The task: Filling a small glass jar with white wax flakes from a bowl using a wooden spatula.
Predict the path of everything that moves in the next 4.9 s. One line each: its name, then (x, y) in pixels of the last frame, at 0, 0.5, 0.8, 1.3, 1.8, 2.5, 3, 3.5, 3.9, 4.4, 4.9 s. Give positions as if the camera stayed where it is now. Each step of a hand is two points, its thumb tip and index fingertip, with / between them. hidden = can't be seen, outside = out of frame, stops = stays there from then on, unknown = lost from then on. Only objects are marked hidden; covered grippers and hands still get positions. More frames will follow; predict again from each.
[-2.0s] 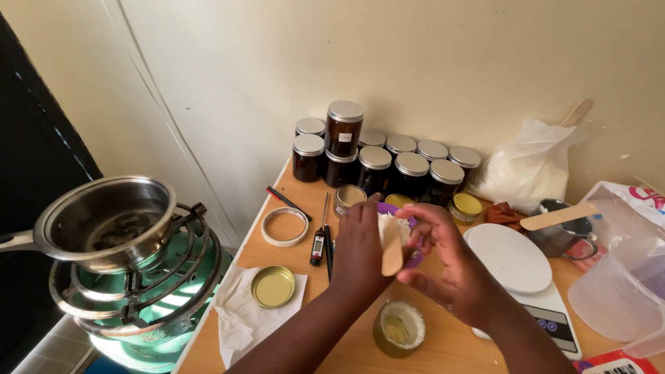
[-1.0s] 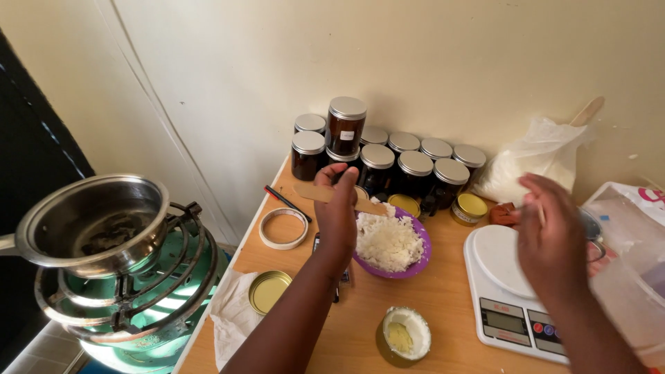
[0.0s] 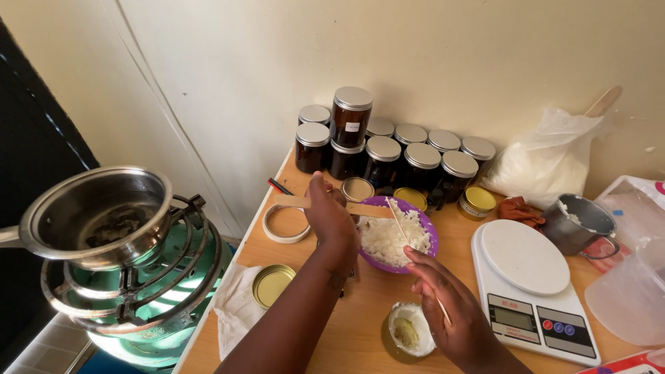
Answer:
flat wooden spatula: (335, 206) (335, 205) (329, 196) (352, 185) (359, 190) (346, 190) (362, 205) (355, 205) (342, 203) stops
flat wooden spatula: (419, 260) (406, 270) (432, 259) (428, 264) (419, 256) (432, 253) (405, 273) (402, 274) (419, 259) stops
left hand: (319, 175)/(329, 193) (323, 177)/(330, 194) (317, 163)/(326, 181) (339, 150)/(345, 169) (323, 160)/(349, 170) (325, 148)/(340, 173) (333, 165)/(345, 185) (324, 168)/(340, 189) (312, 171)/(328, 192) (308, 170)/(322, 191) (307, 176)/(320, 196)
right hand: (423, 292)/(408, 266) (404, 310)/(394, 278) (435, 283)/(425, 259) (432, 294)/(419, 268) (411, 291)/(400, 265) (431, 281)/(417, 257) (410, 313)/(394, 284) (406, 313)/(391, 284) (420, 298)/(410, 269) (424, 295)/(413, 267) (423, 293)/(411, 267)

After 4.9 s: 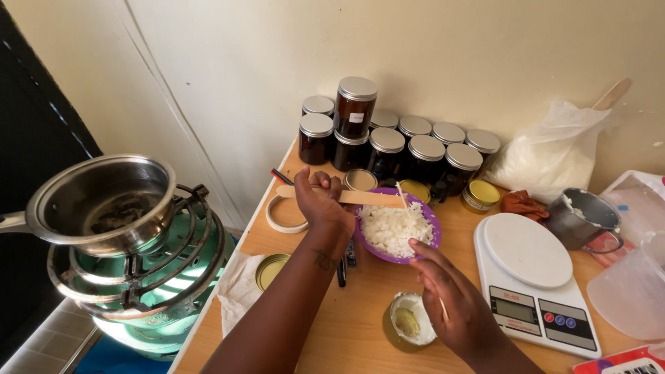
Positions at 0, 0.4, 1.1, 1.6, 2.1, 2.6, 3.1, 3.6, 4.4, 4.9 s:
flat wooden spatula: (342, 196) (377, 204) (346, 195) (373, 194) (363, 193) (359, 195) (360, 183) (369, 179) (361, 191) (348, 193)
left hand: (310, 168)/(323, 188) (346, 163)/(354, 187) (317, 162)/(327, 186) (341, 156)/(361, 181) (334, 150)/(336, 169) (349, 151)/(360, 178) (342, 143)/(372, 160) (329, 139)/(349, 148) (347, 147)/(362, 164) (297, 165)/(322, 180)
right hand: (425, 285)/(413, 259) (413, 293)/(403, 267) (426, 286)/(419, 260) (414, 288)/(398, 267) (437, 278)/(424, 256) (432, 288)/(420, 267) (436, 286)/(420, 263) (435, 277)/(420, 255) (425, 285)/(409, 263) (423, 294)/(406, 270)

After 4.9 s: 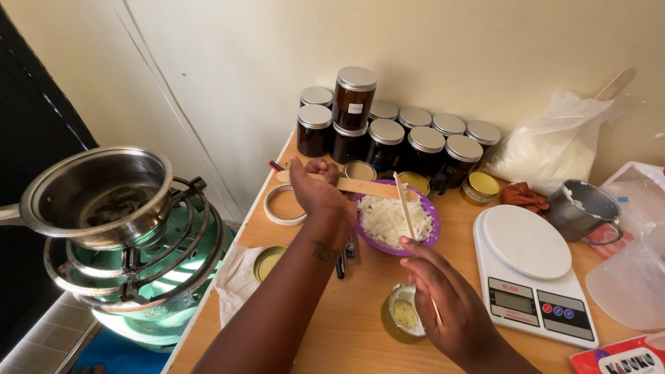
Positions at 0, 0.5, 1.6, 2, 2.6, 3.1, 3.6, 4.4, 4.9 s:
flat wooden spatula: (346, 185) (361, 184) (365, 191) (374, 195) (349, 179) (358, 184) (357, 187) (385, 168) (382, 160)
flat wooden spatula: (418, 249) (421, 244) (502, 222) (454, 216) (490, 217) (504, 219) (441, 234) (500, 208) (484, 207)
left hand: (293, 157)/(319, 172) (300, 142)/(331, 165) (320, 156)/(355, 181) (317, 154)/(351, 184) (302, 138)/(336, 173) (310, 143)/(342, 176) (313, 145)/(341, 178) (319, 130)/(360, 139) (349, 127)/(368, 127)
right hand: (421, 286)/(404, 262) (417, 281)/(408, 256) (548, 211)/(529, 228) (465, 228)/(448, 217) (515, 227)/(500, 212) (546, 204)/(523, 212) (442, 262)/(421, 235) (512, 222)/(505, 206) (492, 221)/(483, 205)

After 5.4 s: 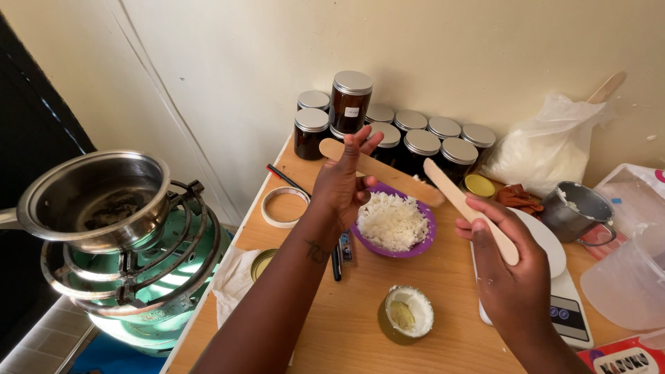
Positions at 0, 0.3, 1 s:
flat wooden spatula: (381, 171) (360, 175) (356, 173)
left hand: (350, 132)/(370, 128) (345, 124)/(369, 158) (338, 119)/(354, 167)
right hand: (477, 221)/(467, 201) (496, 224)/(481, 205) (484, 218)/(470, 207)

